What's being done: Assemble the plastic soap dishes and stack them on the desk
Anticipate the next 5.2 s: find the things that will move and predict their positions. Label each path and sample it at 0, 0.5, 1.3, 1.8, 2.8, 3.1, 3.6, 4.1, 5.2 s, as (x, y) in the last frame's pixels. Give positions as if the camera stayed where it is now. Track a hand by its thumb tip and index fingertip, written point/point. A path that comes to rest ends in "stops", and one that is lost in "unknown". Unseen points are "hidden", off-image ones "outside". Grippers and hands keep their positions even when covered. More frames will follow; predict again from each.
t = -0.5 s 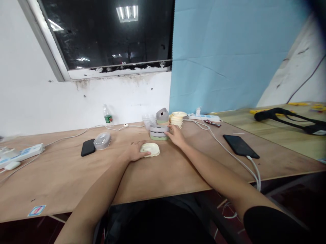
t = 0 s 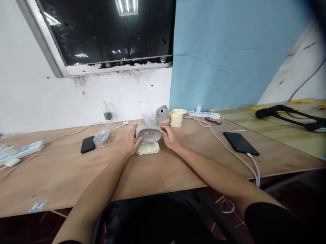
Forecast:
cream soap dish base: (148, 148) (148, 148) (148, 148) (148, 148) (148, 148) (148, 148) (148, 148) (149, 151) (142, 151)
gray slotted soap dish tray: (149, 134) (147, 144) (147, 146) (147, 146) (148, 145) (148, 146) (147, 147) (149, 147) (142, 145)
clear soap dish lid: hidden hidden (149, 118) (148, 116) (148, 116) (145, 128) (147, 139) (149, 142) (142, 141)
left hand: (142, 137)/(136, 125) (140, 139)/(134, 148) (140, 141)/(135, 149) (140, 140)/(136, 149) (141, 139)/(136, 148) (136, 132)/(132, 126) (138, 135)/(137, 133) (142, 138)/(140, 142) (136, 133)/(134, 130)
right hand: (162, 130)/(159, 127) (153, 135)/(154, 139) (150, 116)/(149, 113) (151, 117)/(151, 114) (149, 113)/(148, 112) (152, 126)/(154, 128) (153, 134)/(159, 142) (153, 137)/(162, 145) (152, 152)/(161, 149)

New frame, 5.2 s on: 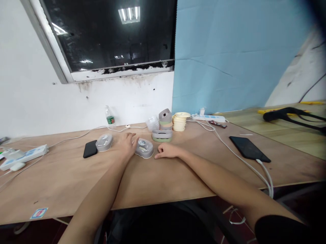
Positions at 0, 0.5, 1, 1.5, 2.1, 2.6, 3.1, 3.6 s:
gray slotted soap dish tray: (144, 150) (131, 140) (119, 138) (119, 139) (124, 138) (116, 143) (120, 144) (120, 144)
clear soap dish lid: (144, 145) (131, 135) (119, 135) (119, 136) (122, 136) (117, 139) (120, 139) (120, 139)
cream soap dish base: (182, 115) (182, 115) (182, 115) (182, 115) (182, 114) (161, 124) (151, 155) (152, 153)
left hand: (138, 138)/(136, 134) (137, 144)/(139, 138) (127, 140)/(123, 137) (122, 138)/(115, 137) (130, 139)/(121, 135) (133, 137)/(130, 131) (152, 155)/(150, 148) (149, 146)/(145, 137)
right hand: (155, 157)/(164, 154) (155, 153)/(162, 153) (155, 152)/(162, 153) (171, 127)/(171, 130) (181, 121)/(183, 115) (172, 129)/(173, 126) (165, 139)/(163, 135) (166, 137)/(166, 133)

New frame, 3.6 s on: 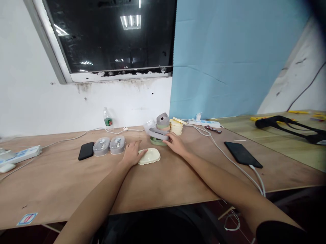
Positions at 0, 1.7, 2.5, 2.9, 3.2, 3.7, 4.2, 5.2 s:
gray slotted soap dish tray: (158, 134) (148, 153) (147, 154) (148, 154) (148, 153) (147, 151) (103, 139) (100, 143)
clear soap dish lid: hidden (149, 126) (147, 148) (148, 148) (148, 148) (147, 146) (103, 135) (100, 138)
left hand: (146, 149)/(142, 140) (141, 148)/(134, 156) (139, 144)/(139, 147) (143, 147)/(140, 148) (142, 147)/(141, 146) (144, 160)/(143, 140) (110, 140)/(96, 135) (151, 158)/(151, 151)
right hand: (164, 140)/(163, 136) (151, 124)/(150, 123) (154, 143)/(159, 150) (155, 143)/(159, 151) (155, 144)/(160, 151) (155, 141)/(161, 151) (153, 147)/(159, 151) (183, 124)/(185, 120)

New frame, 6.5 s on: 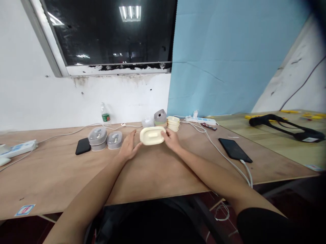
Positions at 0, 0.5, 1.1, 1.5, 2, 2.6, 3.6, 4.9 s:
cream soap dish base: (152, 136) (145, 150) (145, 148) (144, 152) (144, 152) (144, 152) (144, 153) hidden
green slotted soap dish tray: (160, 143) (156, 135) (152, 134) (145, 139) (146, 146) (145, 147) (144, 149) (115, 133)
clear soap dish lid: (148, 123) (148, 123) (148, 123) (148, 123) (148, 123) (147, 122) (143, 144) (114, 129)
left hand: (141, 143)/(137, 130) (143, 147)/(143, 146) (143, 146)/(139, 132) (138, 139)/(134, 129) (137, 147)/(141, 143) (141, 145)/(140, 140) (136, 140)/(134, 139) (123, 135)/(117, 127)
right hand: (162, 132)/(162, 135) (157, 138)/(157, 135) (157, 139)/(160, 138) (154, 136)/(154, 132) (149, 139)/(150, 138) (148, 124)/(149, 122) (150, 140)/(155, 147) (160, 132)/(160, 136)

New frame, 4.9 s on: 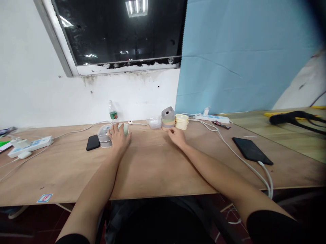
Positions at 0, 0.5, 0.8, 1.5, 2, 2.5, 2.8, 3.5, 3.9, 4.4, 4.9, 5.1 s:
cream soap dish base: (182, 117) (181, 119) (186, 115) (188, 113) (153, 134) (153, 146) (154, 147) (154, 146) (154, 147) (154, 146) (150, 150) (150, 150)
gray slotted soap dish tray: (168, 113) (168, 113) (168, 113) (168, 113) (168, 113) (168, 113) (168, 113) (168, 113) (167, 113) (165, 108) (148, 135) (148, 134)
clear soap dish lid: (155, 122) (155, 122) (155, 122) (155, 122) (155, 122) (155, 122) (155, 122) (153, 123) (141, 130) stops
left hand: (130, 133)/(124, 125) (152, 151)/(150, 144) (151, 151)/(149, 144) (151, 151)/(150, 144) (149, 142)/(142, 129) (146, 147)/(148, 144) (145, 148)/(149, 144) (146, 148)/(149, 145) (146, 148)/(149, 145) (147, 147)/(148, 141) (143, 136)/(134, 124) (141, 135)/(136, 125)
right hand: (168, 131)/(168, 134) (183, 123)/(186, 118) (182, 125)/(184, 123) (187, 120)/(191, 121) (161, 131)/(160, 133) (160, 133)/(160, 126) (157, 126)/(157, 120) (155, 128)/(155, 123) (165, 121)/(167, 114) (165, 116)/(166, 114) (156, 142)/(160, 137) (157, 137)/(160, 135)

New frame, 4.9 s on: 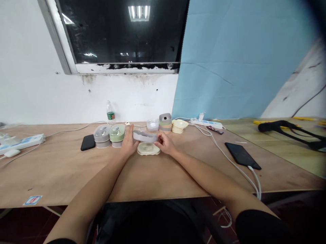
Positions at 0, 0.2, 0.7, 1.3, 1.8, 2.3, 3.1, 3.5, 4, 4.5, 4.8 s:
gray slotted soap dish tray: (145, 136) (146, 136) (148, 144) (149, 149) (149, 148) (150, 146) (150, 147) (151, 147) (147, 139) (103, 127) (103, 127)
clear soap dish lid: (139, 131) (139, 131) (139, 131) (139, 131) (135, 132) (140, 128) (150, 142) (151, 142) (148, 134) (103, 123) (102, 123)
left hand: (140, 138)/(132, 125) (139, 136)/(134, 127) (140, 141)/(138, 148) (140, 145)/(141, 144) (139, 141)/(140, 139) (138, 134)/(137, 128) (141, 138)/(141, 142) (146, 141)/(143, 138) (144, 146)/(143, 131) (109, 128)/(95, 122) (109, 126)/(91, 122)
right hand: (153, 143)/(157, 139) (155, 139)/(157, 137) (156, 143)/(161, 148) (155, 145)/(161, 148) (156, 144)/(162, 148) (158, 141)/(162, 145) (155, 142)/(153, 135) (155, 143)/(153, 137) (157, 139)/(156, 132) (156, 143)/(155, 137) (159, 138)/(158, 136)

